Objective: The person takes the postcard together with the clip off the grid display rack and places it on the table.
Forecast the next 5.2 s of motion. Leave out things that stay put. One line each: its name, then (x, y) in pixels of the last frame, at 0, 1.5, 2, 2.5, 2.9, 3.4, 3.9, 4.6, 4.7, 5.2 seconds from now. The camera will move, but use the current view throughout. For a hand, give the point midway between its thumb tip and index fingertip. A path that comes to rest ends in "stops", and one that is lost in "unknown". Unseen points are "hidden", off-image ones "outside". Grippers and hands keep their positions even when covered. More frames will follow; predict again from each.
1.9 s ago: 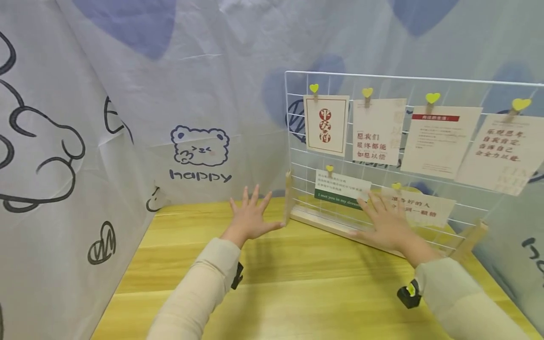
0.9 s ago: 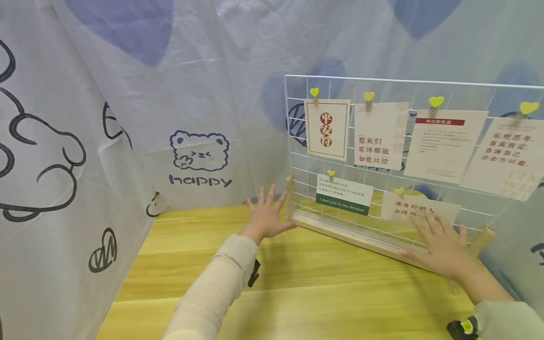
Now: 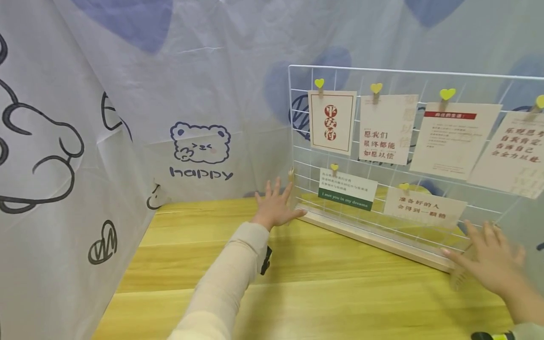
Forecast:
right hand: (444, 230) (469, 224) (468, 226) (469, 226) (473, 225) stops

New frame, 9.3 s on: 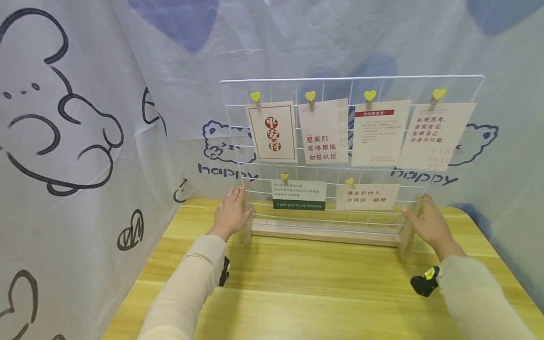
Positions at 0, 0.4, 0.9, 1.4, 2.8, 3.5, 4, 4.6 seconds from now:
left hand: (248, 196) (247, 196) (247, 187) (247, 178) (246, 143) (249, 122) (242, 107) (246, 95)
right hand: (406, 198) (405, 201) (389, 198) (369, 193) (329, 179) (314, 168) (308, 163) (302, 159)

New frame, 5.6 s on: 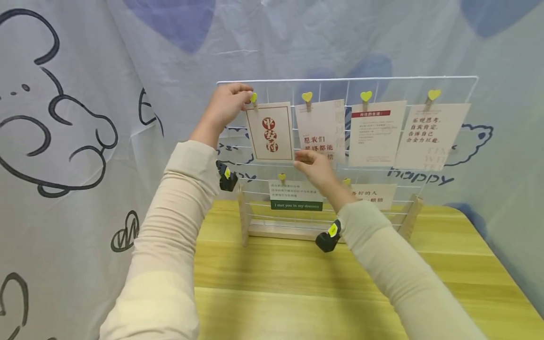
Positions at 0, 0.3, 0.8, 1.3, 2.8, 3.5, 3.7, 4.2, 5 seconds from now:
white postcard with red border and red round emblem: (270, 134) (270, 134) (269, 135) (269, 136) (274, 152) (277, 167) (279, 172) (288, 182) (304, 200)
wooden clip with yellow heart: (254, 100) (254, 100) (253, 101) (253, 102) (249, 114) (245, 130) (245, 134) (245, 150) (239, 176)
left hand: (253, 94) (253, 93) (252, 98) (252, 99) (245, 109) (242, 127) (242, 131) (242, 146) (238, 171)
right hand: (291, 158) (290, 157) (288, 156) (285, 158) (294, 172) (297, 184) (299, 189) (306, 199) (320, 217)

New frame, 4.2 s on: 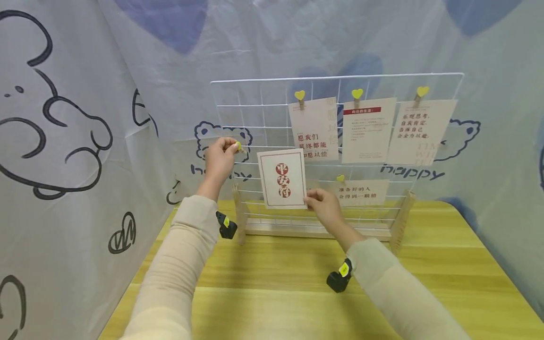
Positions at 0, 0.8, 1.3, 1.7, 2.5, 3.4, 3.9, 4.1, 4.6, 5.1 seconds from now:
white postcard with red border and red round emblem: (282, 179) (299, 197) (311, 210) (322, 224) (350, 244) (369, 260) (381, 268) (385, 269) (389, 272) (390, 274)
wooden clip with yellow heart: (240, 148) (234, 174) (233, 193) (235, 210) (234, 237) (233, 257) (235, 262) stops
left hand: (237, 145) (233, 169) (232, 190) (234, 205) (233, 230) (232, 251) (234, 255) stops
right hand: (301, 195) (315, 213) (327, 225) (337, 238) (363, 258) (378, 277) (390, 286) (394, 286) (400, 289) (404, 291)

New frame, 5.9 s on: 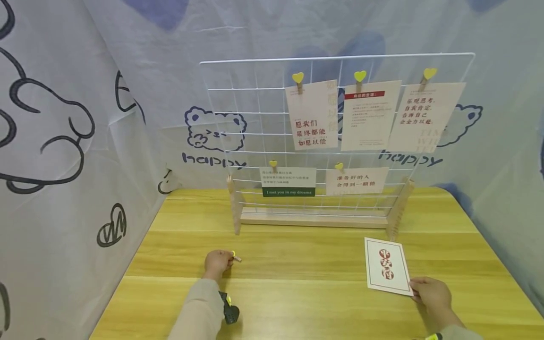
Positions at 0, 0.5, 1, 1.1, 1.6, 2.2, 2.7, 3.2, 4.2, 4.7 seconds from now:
left hand: (232, 249) (229, 247) (224, 245) (225, 244) (230, 228) (233, 213) (240, 194) (250, 172) (265, 130) (272, 107)
right hand: (401, 279) (405, 277) (405, 266) (403, 262) (384, 244) (365, 225) (354, 206) (349, 187) (342, 151) (341, 140)

